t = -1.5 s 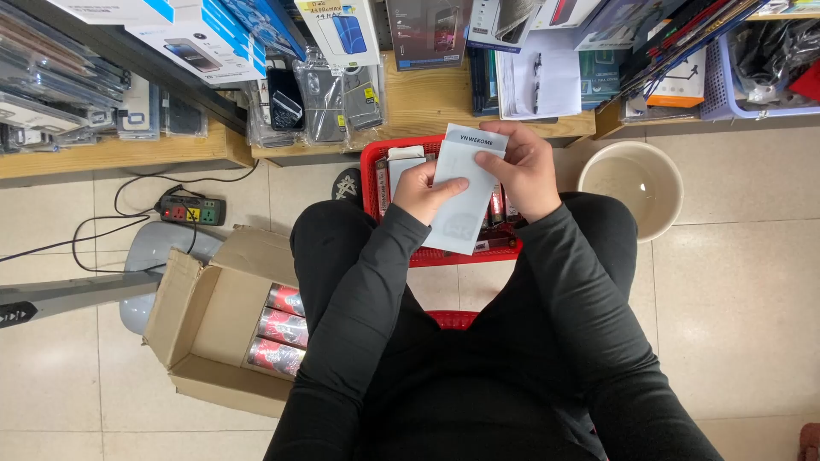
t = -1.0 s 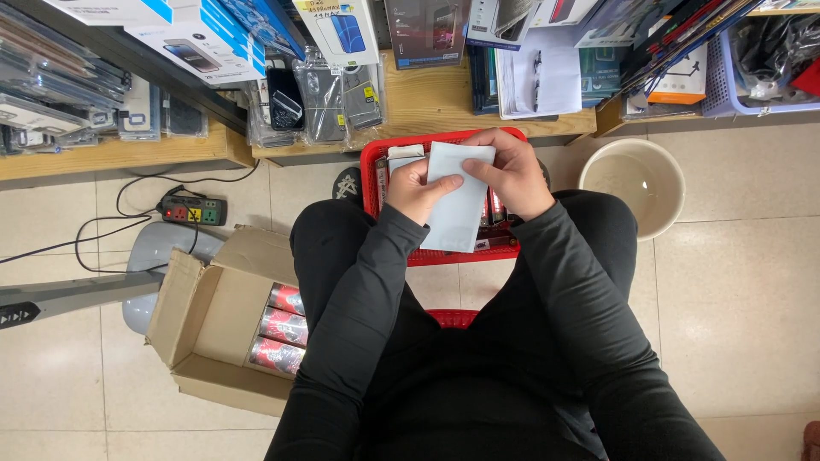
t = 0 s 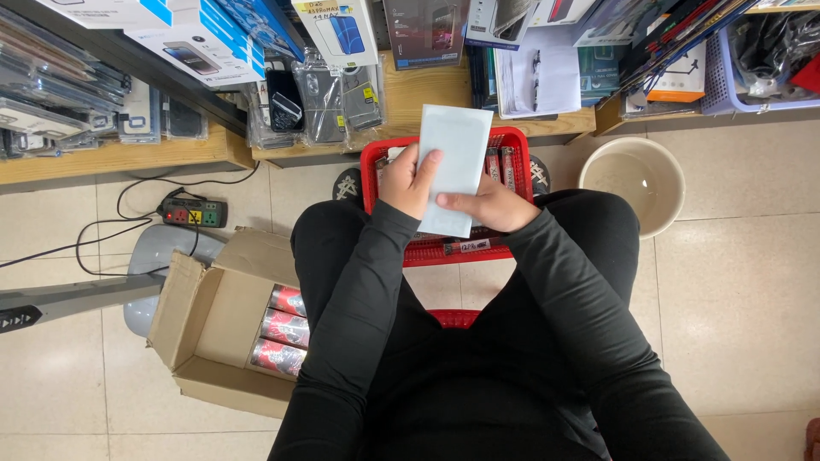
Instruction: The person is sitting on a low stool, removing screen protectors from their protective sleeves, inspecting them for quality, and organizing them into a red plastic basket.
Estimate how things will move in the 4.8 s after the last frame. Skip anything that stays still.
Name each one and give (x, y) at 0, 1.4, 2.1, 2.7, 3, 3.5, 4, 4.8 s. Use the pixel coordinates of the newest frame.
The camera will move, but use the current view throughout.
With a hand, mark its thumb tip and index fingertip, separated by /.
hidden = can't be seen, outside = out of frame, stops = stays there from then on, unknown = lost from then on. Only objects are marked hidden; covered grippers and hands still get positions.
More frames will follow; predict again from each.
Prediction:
white sleeve with screen protector: (451, 170) (412, 192) (414, 190) (415, 218) stops
white protective sleeve: hidden (461, 193) (461, 193) (461, 193) (461, 193) (461, 193) (458, 192) (434, 209)
left hand: (435, 152)/(435, 161) (399, 197)/(387, 181) (418, 187)/(414, 169) (404, 303)/(411, 296) (495, 456)/(471, 443) (481, 393)/(471, 388) (484, 269)/(476, 267) (421, 200)/(420, 179)
right hand: (431, 196)/(428, 203) (478, 202)/(475, 205) (670, 379)/(666, 381) (799, 237)/(799, 268) (550, 172)/(557, 191) (451, 220)/(483, 199) (450, 224)/(479, 208) (458, 229)/(455, 232)

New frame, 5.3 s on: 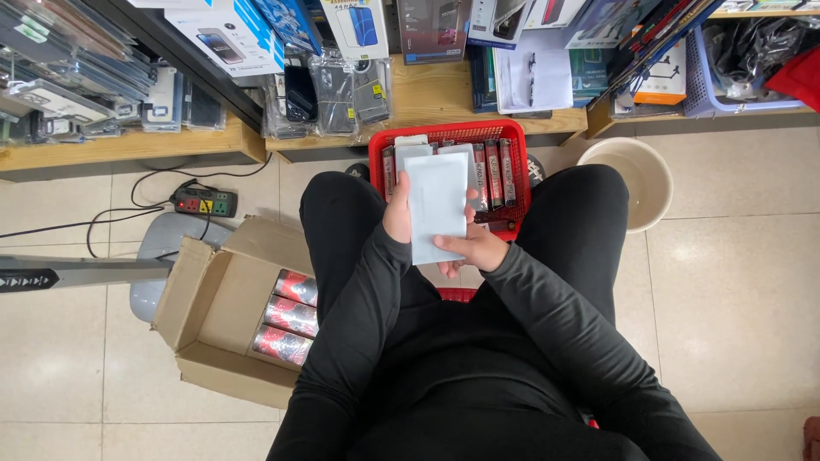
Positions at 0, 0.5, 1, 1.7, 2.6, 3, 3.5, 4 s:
white protective sleeve: (437, 207) (439, 197) (433, 196) (487, 250) (483, 254) (477, 249) (467, 241) (437, 219)
black screen protector with eagle logo: hidden (436, 181) (430, 171) (494, 216) (531, 180) (507, 183) (470, 214) (443, 198)
left hand: (399, 170)/(470, 180) (406, 165)/(464, 173) (388, 162)/(465, 173) (462, 206)/(522, 234) (475, 212)/(525, 241) (468, 201)/(517, 229) (443, 186)/(496, 202) (418, 184)/(462, 176)
right hand: (433, 239)/(436, 256) (437, 243)/(436, 240) (439, 237)/(438, 234) (546, 178)/(486, 145) (587, 126)/(544, 115) (559, 132)/(521, 115) (506, 158)/(478, 145) (468, 190)/(468, 133)

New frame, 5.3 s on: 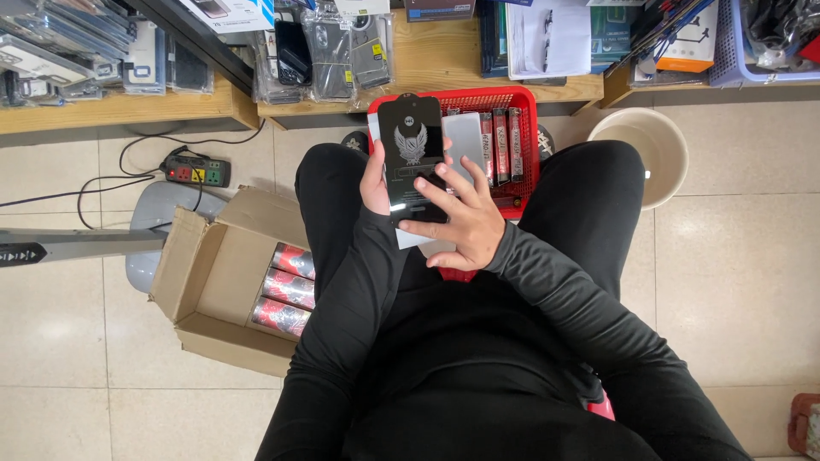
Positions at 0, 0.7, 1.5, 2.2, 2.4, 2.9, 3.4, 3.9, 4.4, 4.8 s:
white protective sleeve: (415, 187) (445, 209) (446, 209) (421, 189) (417, 188) (438, 203) (443, 214) (446, 212) (444, 204) (450, 205)
black screen protector with eagle logo: (414, 160) (453, 186) (455, 185) (426, 162) (422, 160) (443, 176) (460, 192) (460, 189) (447, 181) (453, 183)
left hand: (374, 135)/(441, 131) (429, 160)/(476, 162) (439, 175)/(454, 148) (393, 136)/(445, 133) (389, 137)/(446, 137) (409, 142)/(444, 146) (441, 186)/(444, 164) (434, 162)/(454, 148) (418, 153)/(455, 152) (430, 159)/(462, 149)
right hand: (428, 268)/(400, 230) (492, 179)/(490, 119) (463, 195)/(445, 149) (425, 261)/(401, 213) (419, 267)/(391, 231) (434, 231)/(411, 188) (470, 187)/(467, 127) (465, 183)/(466, 124) (491, 167)/(488, 114) (492, 173)/(486, 115)

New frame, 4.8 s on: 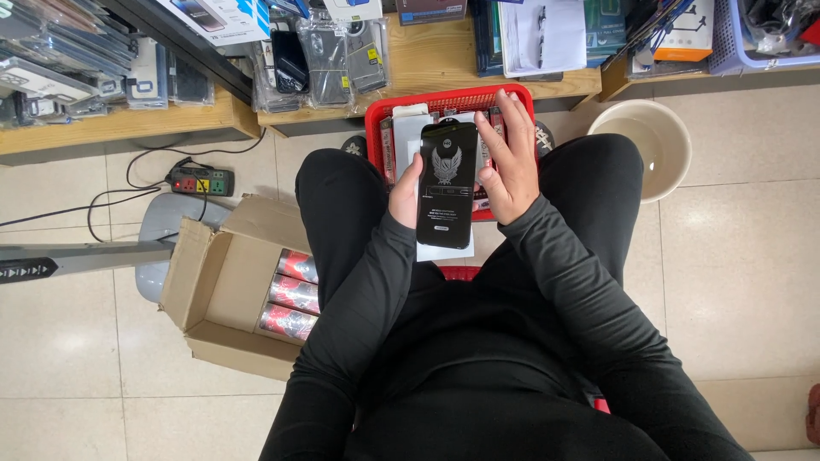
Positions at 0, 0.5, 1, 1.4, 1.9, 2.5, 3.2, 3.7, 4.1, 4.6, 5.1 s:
white protective sleeve: (445, 205) (421, 192) (410, 188) (393, 181) (405, 183) (395, 184) (396, 184) (407, 184) (417, 191) (439, 202) (444, 201)
black screen protector with eagle logo: (447, 183) (416, 167) (404, 162) (390, 157) (403, 161) (390, 158) (391, 157) (415, 163) (428, 175) (454, 184) (464, 190)
left hand: (422, 160)/(454, 149) (389, 143)/(426, 139) (365, 140)/(425, 127) (352, 139)/(399, 112) (363, 141)/(411, 119) (342, 137)/(392, 112) (339, 137)/(389, 109) (371, 131)/(419, 115) (415, 147)/(409, 111) (452, 179)/(448, 128) (482, 194)/(459, 129)
right hand: (484, 172)/(475, 115) (456, 222)/(436, 166) (452, 239)/(427, 187) (448, 255)/(422, 207) (431, 262)/(405, 217) (449, 244)/(425, 198) (446, 247)/(426, 202) (438, 264)/(414, 225) (447, 249)/(419, 213) (473, 198)/(444, 165) (470, 168)/(474, 119)

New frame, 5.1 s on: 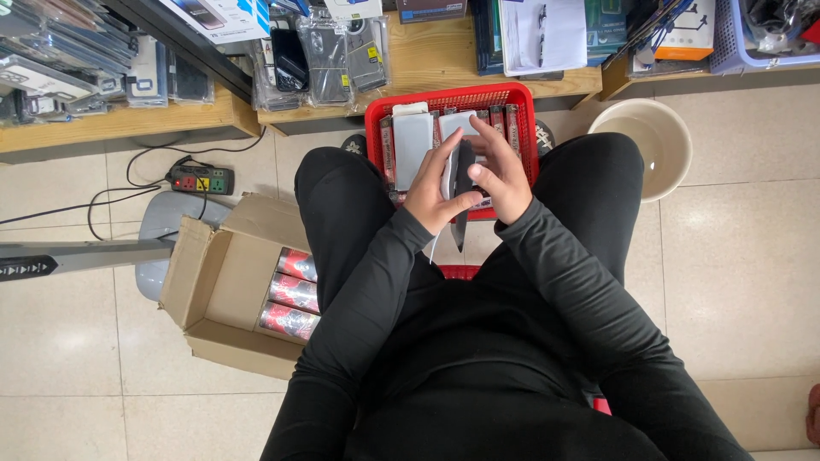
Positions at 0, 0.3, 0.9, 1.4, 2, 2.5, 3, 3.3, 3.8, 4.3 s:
black screen protector with eagle logo: (464, 188) (479, 182) (494, 178) (491, 179) (490, 181) (494, 179) stops
left hand: (481, 193)/(458, 127) (463, 171)/(434, 119) (451, 158)/(423, 119) (452, 158)/(427, 123) (455, 156)/(427, 126) (455, 155)/(431, 123) stops
right hand: (470, 167)/(473, 117) (510, 134)/(483, 111) (539, 127)/(484, 109) (531, 125)/(476, 112) (530, 135)/(480, 115) (540, 127)/(484, 112) stops

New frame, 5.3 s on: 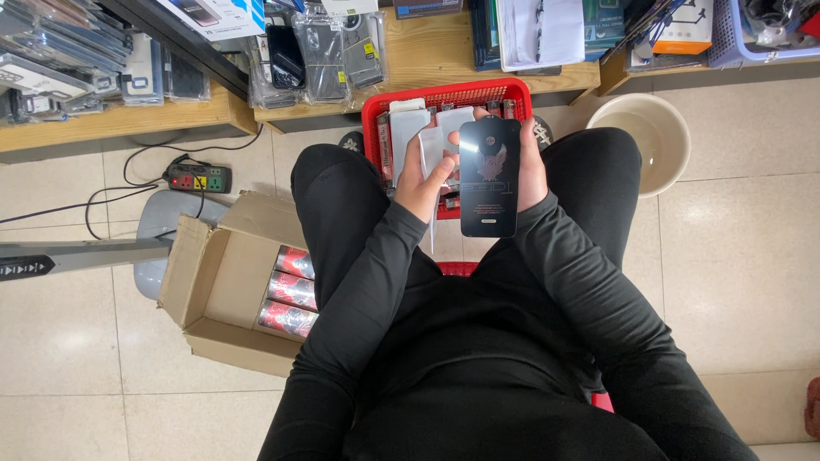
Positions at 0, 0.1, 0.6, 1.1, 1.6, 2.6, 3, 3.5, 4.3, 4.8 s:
black screen protector with eagle logo: (489, 177) (490, 177) (490, 177) (490, 177) (489, 176) (482, 177) (464, 173) (446, 169) stops
left hand: (449, 157)/(432, 125) (448, 157)/(432, 126) (448, 155)/(431, 126) (449, 155)/(433, 125) (447, 156)/(432, 127) (452, 156)/(431, 126) (478, 177)/(455, 130) (420, 160)/(429, 138) (440, 170)/(443, 136) (423, 164)/(441, 137)
right hand: (529, 119)/(471, 111) (529, 119)/(472, 110) (536, 124)/(475, 113) (534, 122)/(474, 113) (530, 120)/(472, 111) (520, 131)/(476, 108) (483, 144)/(481, 109) (489, 136)/(462, 129) (477, 150)/(466, 162) (472, 148)/(465, 166)

